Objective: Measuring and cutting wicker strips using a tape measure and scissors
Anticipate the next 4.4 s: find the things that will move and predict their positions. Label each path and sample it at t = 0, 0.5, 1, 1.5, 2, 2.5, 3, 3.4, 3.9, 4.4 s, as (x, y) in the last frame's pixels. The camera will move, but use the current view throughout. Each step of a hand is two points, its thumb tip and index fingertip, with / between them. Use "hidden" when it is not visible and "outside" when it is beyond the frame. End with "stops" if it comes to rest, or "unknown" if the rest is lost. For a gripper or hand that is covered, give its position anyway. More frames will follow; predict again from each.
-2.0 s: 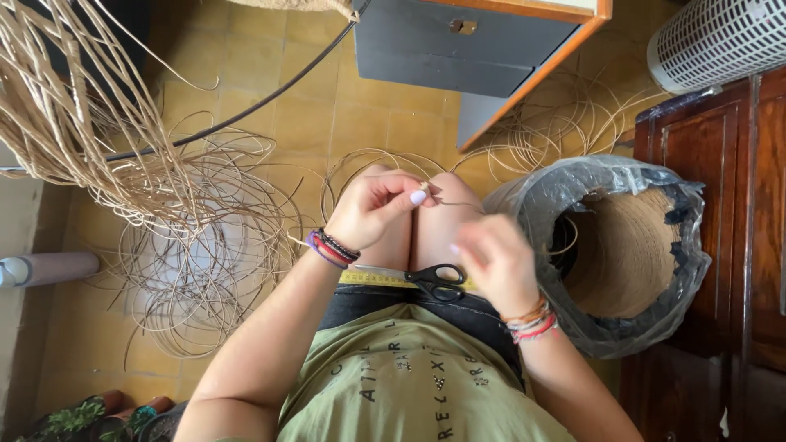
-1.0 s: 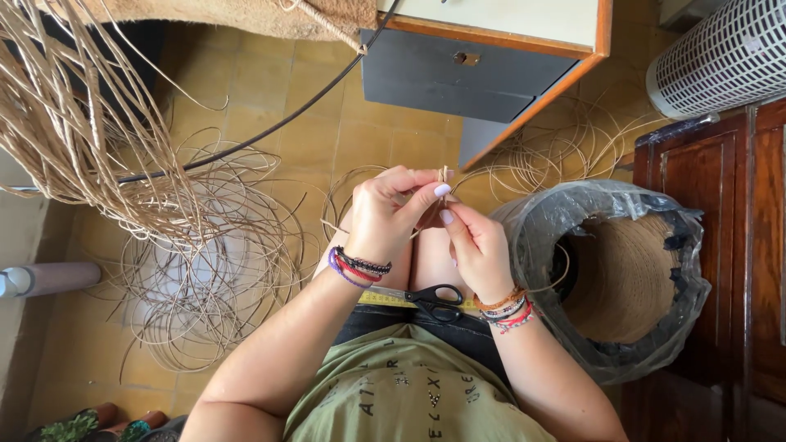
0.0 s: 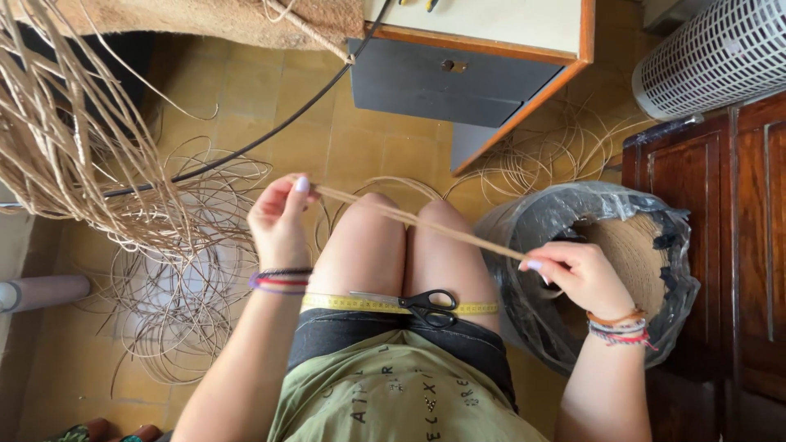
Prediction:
bunch of tan wicker strips: (418, 221) (464, 260) (433, 229) (470, 257) (452, 249) (453, 233) (461, 263) (444, 232) (463, 264) (428, 232)
left hand: (304, 181)/(306, 182) (464, 269)/(455, 248) (305, 222)/(293, 223) (434, 263)/(448, 253) (378, 243)/(375, 209) (362, 220)/(366, 229) (460, 279)/(445, 260) (333, 225)/(327, 222) (454, 268)/(448, 266) (344, 236)/(334, 224)
right hand: (536, 261)/(523, 262) (474, 259)/(474, 269) (577, 268)/(566, 265) (497, 263)/(490, 260) (534, 263)/(524, 261) (571, 263)/(557, 264) (477, 265)/(475, 273) (575, 264)/(562, 260) (471, 266)/(473, 275) (526, 264)/(516, 264)

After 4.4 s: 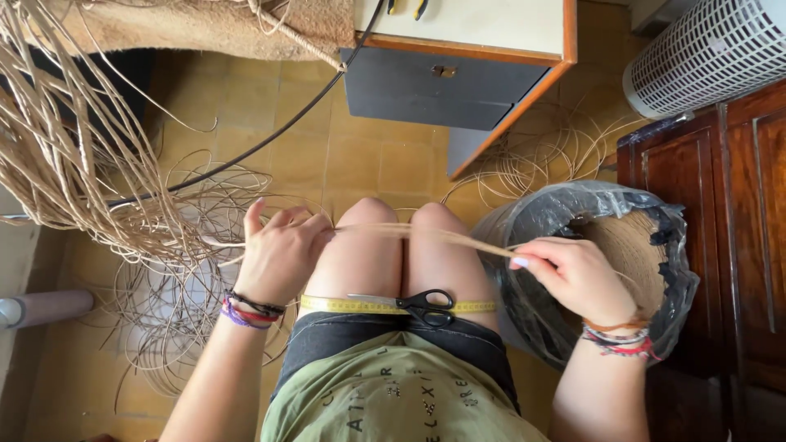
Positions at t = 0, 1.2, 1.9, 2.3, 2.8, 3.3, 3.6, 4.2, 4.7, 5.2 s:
yellow tape measure: (376, 307) (376, 307) (376, 307) (376, 307) (376, 307) (376, 307) (376, 307) (491, 249) (498, 242) (501, 247)
bunch of tan wicker strips: (424, 233) (463, 253) (440, 247) (479, 245) (457, 242) (469, 256) (501, 262) (485, 238) (474, 242) (480, 248)
left hand: (341, 240)/(331, 229) (449, 264)/(454, 245) (365, 236)/(367, 209) (443, 251)/(436, 253) (364, 240)/(361, 236) (429, 264)/(426, 252) (485, 261)/(473, 265) (474, 242)/(452, 254) (456, 240)/(445, 243) (470, 243)/(453, 254)
right hand: (522, 262)/(512, 263) (477, 260)/(475, 257) (523, 255)/(516, 257) (526, 253)/(516, 257) (560, 268)/(551, 273) (530, 267)/(526, 278) (519, 264)/(513, 266) (501, 269)/(517, 240) (548, 276)/(544, 260) (529, 271)/(531, 256)

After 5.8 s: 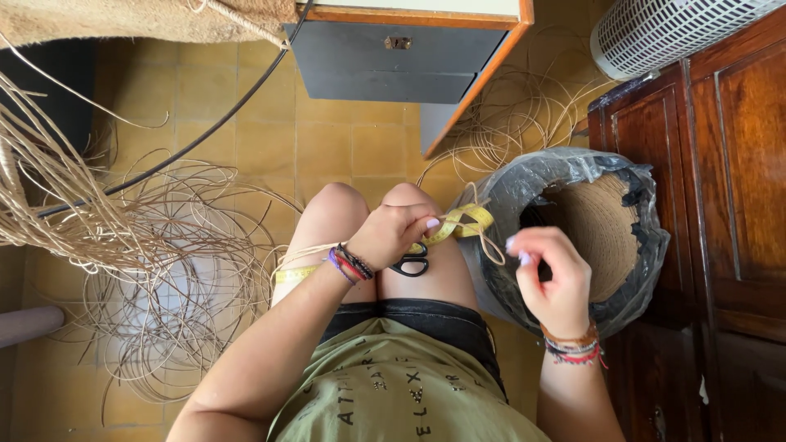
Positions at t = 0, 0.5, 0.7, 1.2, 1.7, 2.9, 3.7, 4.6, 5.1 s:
black-handled scissors: (409, 259) (394, 263) (389, 275) (381, 332) (376, 314) stops
yellow tape measure: (459, 221) (460, 216) (459, 218) (447, 265) (417, 295) stops
bunch of tan wicker strips: (452, 214) (447, 212) (442, 212) (442, 217) (437, 219) (408, 216) (410, 220) (401, 214) (426, 229)
left hand: (438, 219)/(429, 233) (434, 212)/(423, 228) (426, 209)/(417, 225) (423, 218)/(416, 234) (414, 222)/(410, 239) (392, 213)/(385, 220) (305, 223)/(307, 218) (311, 216)/(312, 205) (358, 227)/(369, 223)
right hand: (521, 256)/(504, 252) (408, 275)/(400, 243) (402, 290)/(391, 262) (397, 341)/(376, 320) (446, 296)/(433, 295) (502, 239)/(509, 232) (509, 236)/(501, 244) (497, 228)/(491, 233) (494, 229)/(488, 237)

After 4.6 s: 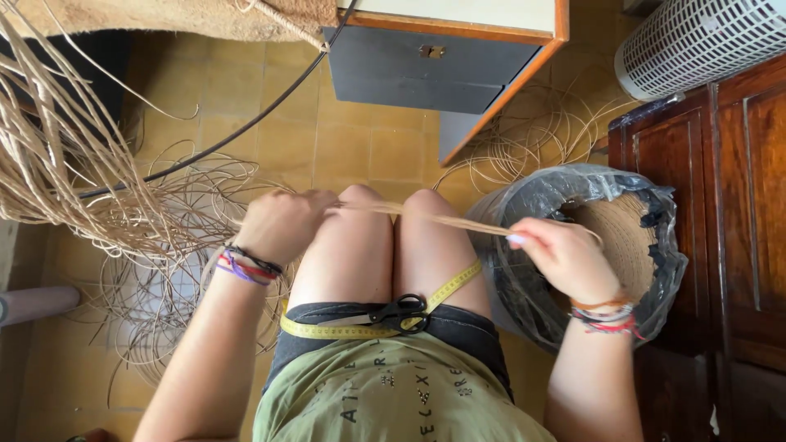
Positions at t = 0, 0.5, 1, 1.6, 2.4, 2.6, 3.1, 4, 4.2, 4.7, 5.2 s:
black-handled scissors: (393, 314) (393, 314) (393, 314) (393, 314) (393, 314) (393, 314) (393, 314) (427, 294) (412, 289) (413, 299) (430, 297)
bunch of tan wicker strips: (424, 216) (447, 233) (449, 242) (416, 219) (429, 232) (426, 234) (421, 220) (359, 238) (381, 259) (396, 284) (370, 232)
left hand: (336, 211)/(337, 201) (382, 226)/(392, 222) (443, 262)/(431, 240) (330, 220)/(329, 218) (369, 234)/(365, 227) (388, 247)/(383, 225) (399, 234)/(395, 231) (341, 259)/(343, 273) (362, 278)/(363, 291) (383, 299)/(375, 322) (359, 255)/(365, 269)
right hand: (518, 238)/(511, 243) (515, 239)/(508, 246) (456, 243)/(453, 246) (501, 238)/(496, 248) (485, 234)/(486, 247) (469, 243)/(463, 242) (448, 256)/(446, 224) (432, 320)/(422, 280) (416, 317)/(408, 290) (413, 329)/(415, 311) (428, 329)/(421, 291)

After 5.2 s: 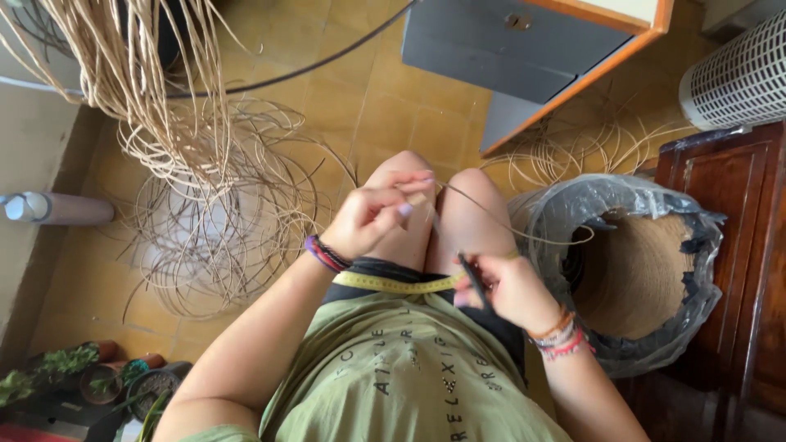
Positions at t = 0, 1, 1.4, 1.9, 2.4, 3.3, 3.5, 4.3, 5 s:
black-handled scissors: (468, 270) (451, 273) stops
bunch of tan wicker strips: (424, 193) (481, 147) (492, 144) (451, 157) (503, 202) (473, 187) (510, 214) (500, 188) (488, 173)
left hand: (410, 214)/(411, 230) (474, 155)/(483, 154) (487, 154)/(503, 159) (351, 77)/(371, 77) (495, 214)/(508, 145) (375, 171)/(370, 145) (492, 214)/(504, 187) (363, 153)/(360, 136) (356, 157)/(345, 152)
right hand: (457, 303)/(456, 264) (480, 188)/(460, 194) (479, 190)/(467, 186) (527, 205)/(518, 204) (526, 206)/(521, 204) (581, 225)/(577, 217) (522, 217)/(528, 215) (599, 226)/(597, 229) (617, 229)/(614, 232)

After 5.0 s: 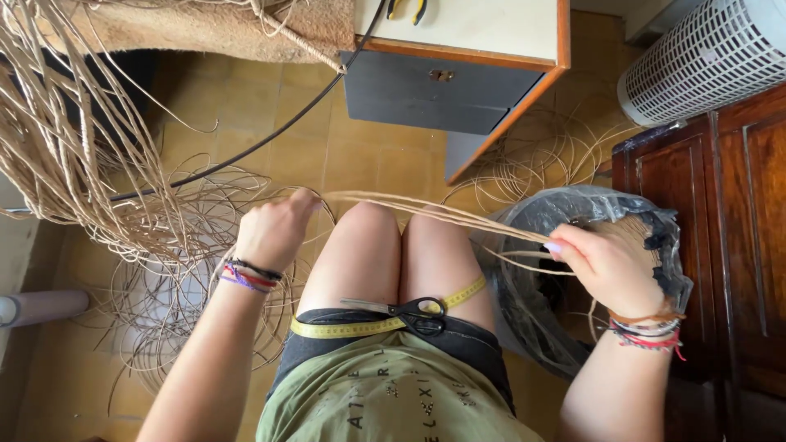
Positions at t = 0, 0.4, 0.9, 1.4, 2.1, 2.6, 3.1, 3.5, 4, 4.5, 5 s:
bunch of tan wicker strips: (436, 211) (466, 241) (429, 208) (458, 228) (460, 229) (456, 245) (421, 212) (458, 239) (446, 225) (409, 188) (450, 221)
left hand: (316, 214)/(305, 210) (448, 249)/(448, 237) (325, 217)/(317, 200) (385, 236)/(386, 225) (405, 231)/(421, 227) (450, 266)/(447, 213) (318, 208)/(312, 205) (449, 250)/(462, 210) (399, 222)/(397, 221) (286, 177)/(288, 171) (394, 234)/(410, 212)
right hand: (557, 245)/(557, 248) (480, 247)/(486, 246) (541, 239)/(537, 241) (542, 244)/(532, 247) (516, 246)/(507, 248) (470, 254)/(457, 247) (527, 246)/(519, 251) (472, 244)/(469, 244) (494, 235)/(492, 242) (528, 232)/(524, 240) (501, 242)/(495, 240)

